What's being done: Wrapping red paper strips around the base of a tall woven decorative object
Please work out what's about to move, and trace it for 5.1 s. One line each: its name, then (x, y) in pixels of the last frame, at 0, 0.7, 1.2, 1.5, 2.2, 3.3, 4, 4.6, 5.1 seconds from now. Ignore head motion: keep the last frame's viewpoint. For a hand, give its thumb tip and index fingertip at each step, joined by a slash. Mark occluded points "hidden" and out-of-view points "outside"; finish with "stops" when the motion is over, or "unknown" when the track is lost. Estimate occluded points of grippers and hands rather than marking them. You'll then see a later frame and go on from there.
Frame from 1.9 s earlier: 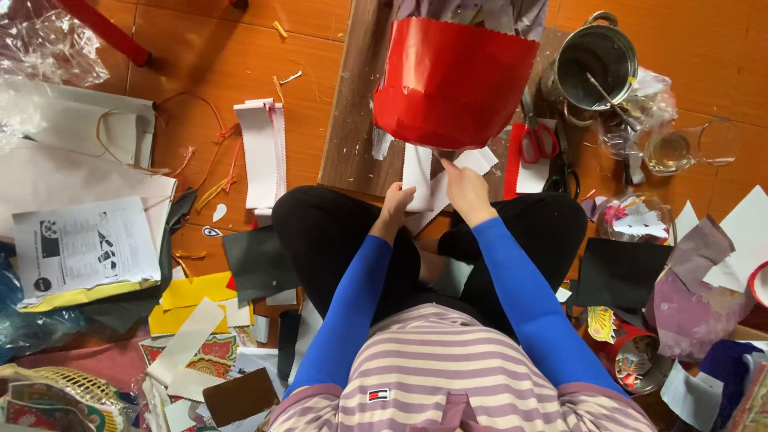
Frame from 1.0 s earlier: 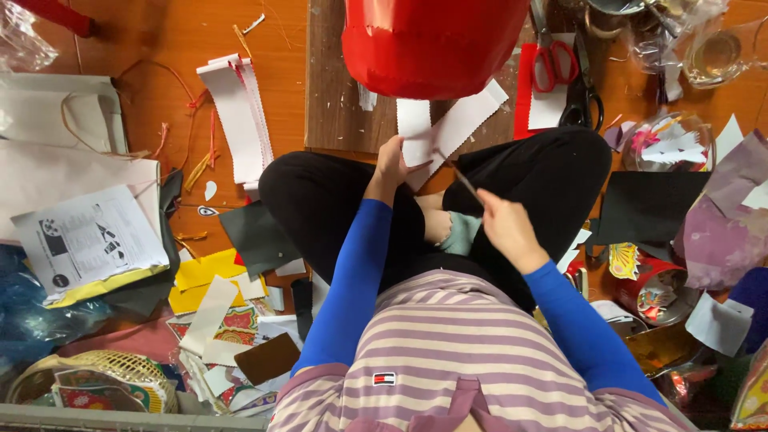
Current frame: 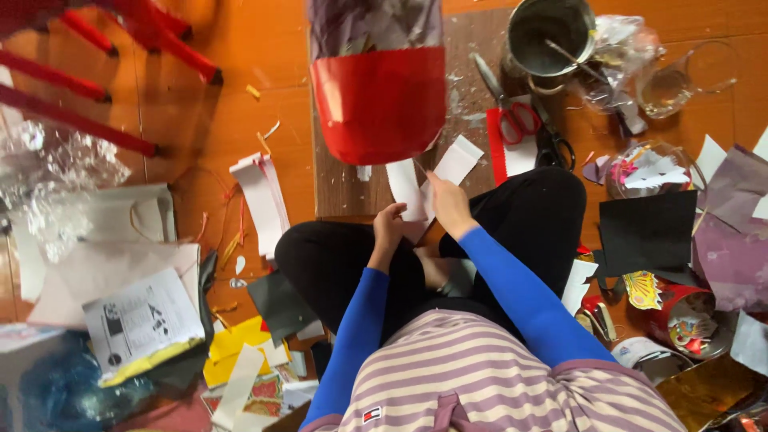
glue brush: (422, 168) (507, 82) (526, 81) (530, 69) stops
red paper strip with white back: (404, 188) (397, 200) (405, 217) (411, 215) (375, 123) (368, 67) (362, 64) (356, 72) (352, 61)
left hand: (399, 213)/(408, 199) (390, 217)/(390, 213) (399, 217)/(394, 212) (406, 214)/(400, 210) (267, 157)/(272, 154) (292, 65)/(305, 84) (295, 73)/(302, 69) (299, 104)/(301, 74) (288, 96)/(293, 70)
right hand: (438, 191)/(427, 173) (522, 121)/(516, 104) (527, 104)/(527, 86) (435, 209)/(424, 190) (489, 83)/(477, 85) (433, 52)/(423, 93) (425, 53)/(437, 24) (413, 82)/(413, 46) (442, 88)/(431, 42)

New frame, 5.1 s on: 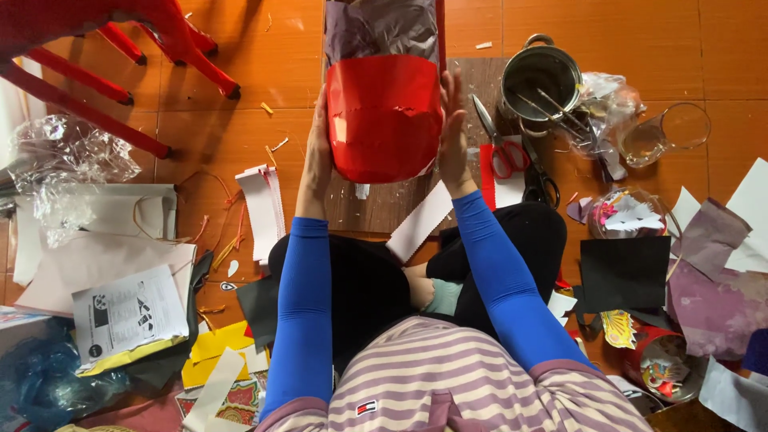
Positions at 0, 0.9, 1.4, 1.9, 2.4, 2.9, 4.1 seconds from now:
glue brush: (536, 109) (536, 109) (536, 109) (577, 74) (545, 93) hidden (391, 218)
red paper strip with white back: (383, 82) (399, 63) stops
red paper strip with white back: (421, 222) (421, 222) (442, 194) (449, 194) (438, 182) (403, 199) (392, 200)
left hand: (320, 106)/(325, 85) (310, 118)/(311, 105) (425, 219)/(408, 206) (414, 210)/(418, 209) (412, 196)/(405, 196) (423, 214)/(416, 211) (407, 225)/(405, 214)
right hand: (464, 112)/(456, 71) (462, 111)/(474, 91) (428, 203)/(432, 185) (553, 106)/(555, 100) (544, 130)/(545, 119) (501, 203)/(493, 195) (439, 245)/(431, 231)

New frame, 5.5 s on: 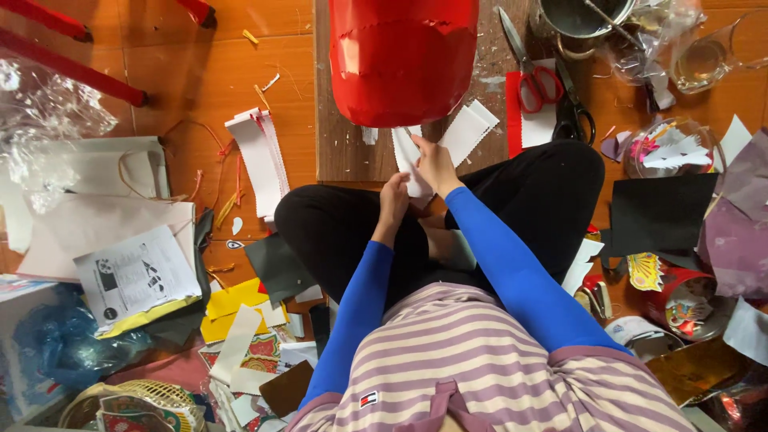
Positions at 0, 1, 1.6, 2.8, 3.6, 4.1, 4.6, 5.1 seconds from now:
glue brush: (409, 134) (583, 55) stops
red paper strip with white back: (408, 158) (388, 168) (396, 169) (413, 215) outside outside outside outside
left hand: (400, 178)/(408, 169) (382, 167)/(379, 165) (391, 137)/(371, 105) (415, 203)/(411, 196) outside outside outside (308, 10)/outside
right hand: (426, 157)/(412, 137) (488, 93)/(487, 70) (427, 123)/(457, 74) (424, 213)/(420, 198) outside outside outside outside

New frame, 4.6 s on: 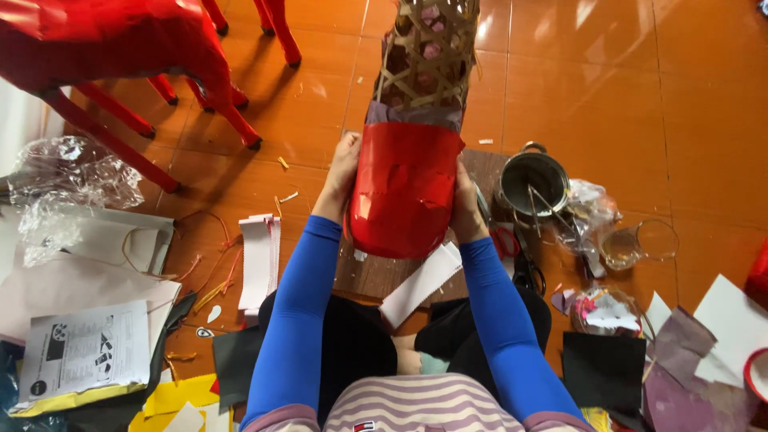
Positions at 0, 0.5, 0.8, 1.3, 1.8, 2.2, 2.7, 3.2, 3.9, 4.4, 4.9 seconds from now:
glue brush: (534, 210) (534, 210) (534, 210) (547, 203) (511, 233) (529, 241) (431, 296) (414, 284) (428, 347) (412, 309) (399, 275)
red paper strip with white back: (421, 284) (421, 284) (421, 284) (428, 285) (434, 292) (386, 290) (395, 284) (400, 283) (393, 292) (389, 298) (390, 290)
left hand: (362, 130)/(365, 140) (365, 153)/(377, 133) (361, 148)/(376, 138) (409, 298)/(392, 287) (403, 302)/(403, 301) (378, 295)/(375, 290) (396, 291)/(396, 281) (399, 312)/(392, 295) (395, 303)/(389, 298) (410, 333)/(390, 290) (384, 306)/(389, 294)
right hand: (452, 150)/(431, 149) (459, 160)/(452, 145) (462, 163)/(453, 147) (541, 228)/(544, 209) (511, 248)/(502, 247) (526, 272)/(518, 259) (444, 315)/(437, 298) (425, 301)/(416, 279) (442, 373)/(433, 353) (402, 289)/(392, 270) (402, 286)/(400, 275)

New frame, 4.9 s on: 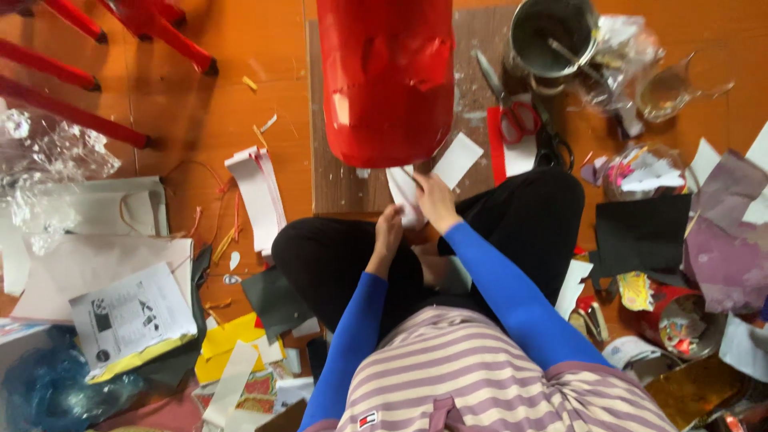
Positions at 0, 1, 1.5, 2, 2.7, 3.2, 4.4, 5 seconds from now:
glue brush: (410, 175) (550, 57) (550, 57) (550, 57) (550, 57) (550, 57) (554, 75) (569, 117)
red paper strip with white back: (404, 194) (421, 202) (424, 161) outside outside outside outside outside
red paper strip with white back: (456, 162) (456, 162) (456, 162) (456, 162) (456, 162) (456, 162) (495, 168) (413, 194)
left hand: (402, 211)/(404, 198) (415, 203)/(410, 200) (369, 194)/(364, 194) outside outside outside (443, 196)/(438, 192) (415, 201)/(412, 202)
right hand: (416, 186)/(412, 175) (460, 180)/(451, 158) (512, 158)/(509, 143) outside outside outside (546, 122)/(550, 100) (574, 137)/(562, 126)

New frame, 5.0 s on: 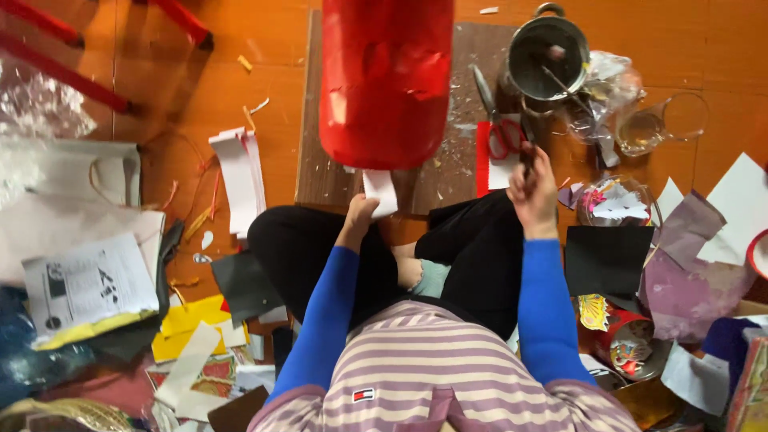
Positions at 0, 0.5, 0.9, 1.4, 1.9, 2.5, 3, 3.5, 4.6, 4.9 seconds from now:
glue brush: (533, 138) (398, 181) (389, 191) (403, 236) (396, 175) (390, 169) (397, 202) (516, 94) (527, 86) (527, 86)
red paper strip with white back: (379, 192) (367, 196) (350, 199) (373, 196) (373, 195) (372, 191) (374, 184) (383, 224) outside outside
left hand: (385, 200)/(383, 200) (383, 208)/(377, 200) (377, 198)/(376, 185) (381, 194)/(377, 197) (383, 194)/(377, 194) (373, 200)/(373, 193) (374, 202)/(371, 196) (375, 204)/(374, 201) outside outside
right hand: (537, 158)/(527, 146) (417, 201)/(407, 184) (406, 211)/(395, 189) (429, 266)/(419, 251) (405, 187)/(397, 179) (391, 174)/(384, 164) (424, 223)/(418, 209) (503, 124)/(504, 106) outside outside

